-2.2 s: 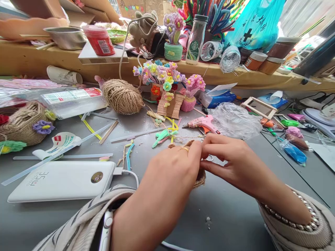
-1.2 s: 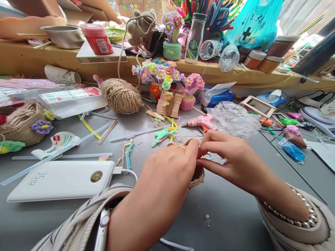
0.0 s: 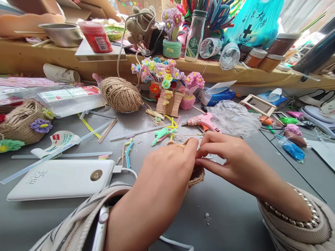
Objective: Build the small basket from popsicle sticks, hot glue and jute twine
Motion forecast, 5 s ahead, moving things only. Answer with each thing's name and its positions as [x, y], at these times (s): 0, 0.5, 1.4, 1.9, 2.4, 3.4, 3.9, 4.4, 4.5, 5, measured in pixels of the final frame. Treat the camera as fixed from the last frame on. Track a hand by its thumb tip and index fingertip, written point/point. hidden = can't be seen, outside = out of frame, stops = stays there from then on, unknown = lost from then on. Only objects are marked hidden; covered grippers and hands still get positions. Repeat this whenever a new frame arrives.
left hand: [188, 160]/[196, 151] [174, 151]/[183, 146] [160, 145]/[164, 144] [157, 149]/[163, 146] [160, 152]/[166, 149] unknown
right hand: [197, 159]/[195, 162] [198, 158]/[196, 162] [196, 154]/[209, 167] [199, 159]/[206, 167] [203, 159]/[204, 167] [203, 157]/[207, 167] [201, 154]/[207, 167] [193, 156]/[205, 169] [190, 158]/[206, 169] [189, 158]/[205, 168]

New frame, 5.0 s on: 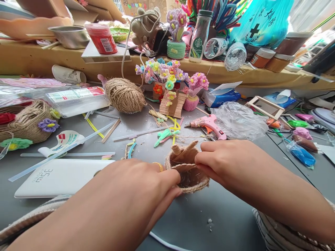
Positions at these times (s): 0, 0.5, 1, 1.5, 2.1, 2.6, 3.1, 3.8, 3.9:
wooden popsicle stick: [184, 166] [185, 168] [185, 167] [209, 167] [268, 182] hidden [137, 74] [157, 97] [158, 98]
pink hot glue gun: [206, 123] [206, 123] [206, 123] [206, 123] [206, 123] [207, 123] [215, 102] [258, 88] [260, 89]
left hand: [166, 186]/[170, 200] [153, 193]/[165, 205] [153, 194]/[165, 204] [182, 182]/[194, 179] [221, 180]/[225, 179] [151, 91]/[153, 101] [144, 86]/[152, 107] [156, 100]/[159, 139] [157, 101]/[161, 142]
right hand: [192, 162]/[208, 173] [204, 159]/[210, 174] [208, 159]/[209, 172] [238, 168]/[233, 170] unknown

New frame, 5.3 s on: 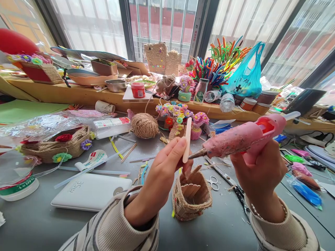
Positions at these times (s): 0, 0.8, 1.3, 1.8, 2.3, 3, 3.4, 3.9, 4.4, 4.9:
wooden popsicle stick: [187, 140] [187, 140] [188, 141] [188, 141] [190, 143] [191, 143] [191, 144] stops
pink hot glue gun: [245, 137] [248, 138] [248, 137] [250, 135] [252, 134] [253, 133] [253, 132] [256, 132] stops
left hand: [186, 139]/[188, 159] [185, 141]/[188, 163] [186, 141]/[187, 162] [186, 140]/[187, 167] [188, 142]/[189, 169] [189, 142]/[190, 170] [189, 143]/[190, 169] [190, 144]/[189, 170] stops
right hand: [230, 147]/[244, 148] [233, 146]/[246, 144] [231, 145]/[247, 147] [232, 145]/[246, 147] [233, 144]/[249, 145] [234, 144]/[252, 142] [235, 143]/[254, 140] [236, 144]/[253, 140] [235, 143]/[253, 139] [238, 143]/[254, 140]

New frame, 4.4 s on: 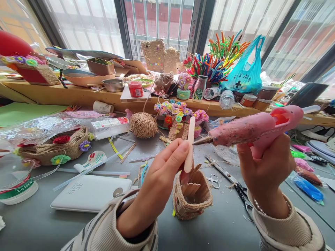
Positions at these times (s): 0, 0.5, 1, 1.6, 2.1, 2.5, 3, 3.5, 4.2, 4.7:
wooden popsicle stick: [190, 144] [191, 145] [191, 145] [193, 146] [193, 146] [195, 147] [196, 148] [197, 149] [198, 150] [198, 151]
pink hot glue gun: [256, 128] [258, 126] [258, 124] [258, 123] [260, 122] [261, 122] [262, 121] stops
left hand: [188, 144]/[187, 170] [188, 145]/[187, 171] [190, 144]/[189, 170] [192, 145]/[190, 170] [193, 145]/[190, 169] [194, 145]/[191, 171] [195, 146]/[192, 172] [196, 147]/[194, 173] [198, 149]/[196, 174] [199, 150]/[196, 175]
right hand: [235, 141]/[254, 136] [238, 141]/[255, 137] [238, 139]/[256, 135] [237, 138]/[254, 134] [238, 138]/[258, 132] [238, 137]/[257, 133] [240, 136]/[258, 133] [240, 135]/[260, 131] stops

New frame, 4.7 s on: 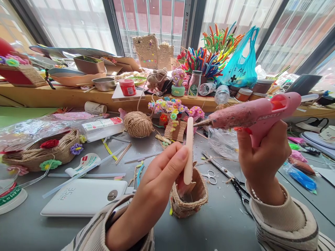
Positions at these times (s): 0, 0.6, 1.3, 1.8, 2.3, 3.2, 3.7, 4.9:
wooden popsicle stick: [189, 151] [190, 151] [191, 151] [192, 152] [192, 152] [191, 148] [186, 139] [211, 153]
pink hot glue gun: [254, 113] [254, 112] [255, 111] [255, 111] [254, 111] [217, 123] [208, 141] [206, 146]
left hand: [190, 149]/[187, 176] [188, 151]/[188, 179] [190, 149]/[188, 178] [190, 151]/[188, 179] [191, 149]/[189, 179] [190, 153]/[186, 177] [184, 150]/[181, 169] [200, 169]/[196, 180]
right hand: [236, 130]/[252, 126] [235, 129]/[250, 125] [236, 128]/[252, 124] [237, 127]/[254, 127] [237, 126]/[252, 125] [211, 131]/[221, 129] [208, 145]/[215, 148] [243, 128]/[235, 129]

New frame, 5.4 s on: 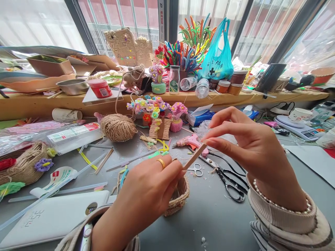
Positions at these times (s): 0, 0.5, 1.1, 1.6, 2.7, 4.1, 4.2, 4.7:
wooden popsicle stick: [194, 157] [196, 158] [186, 165] [181, 171] [175, 179] [172, 180] [171, 180] [169, 180]
left hand: [177, 172]/[175, 181] [187, 176]/[175, 180] [167, 158]/[161, 165] [168, 158]/[162, 165] [166, 162]/[162, 170] [156, 182]/[152, 190] [154, 183]/[152, 190] [156, 183]/[152, 194]
right hand: [206, 142]/[204, 141] [209, 143]/[208, 142] [199, 150]/[197, 150] [189, 158]/[188, 159] [179, 173]/[182, 176] [187, 173]/[184, 178] [186, 173]/[183, 178] [184, 171]/[180, 175]

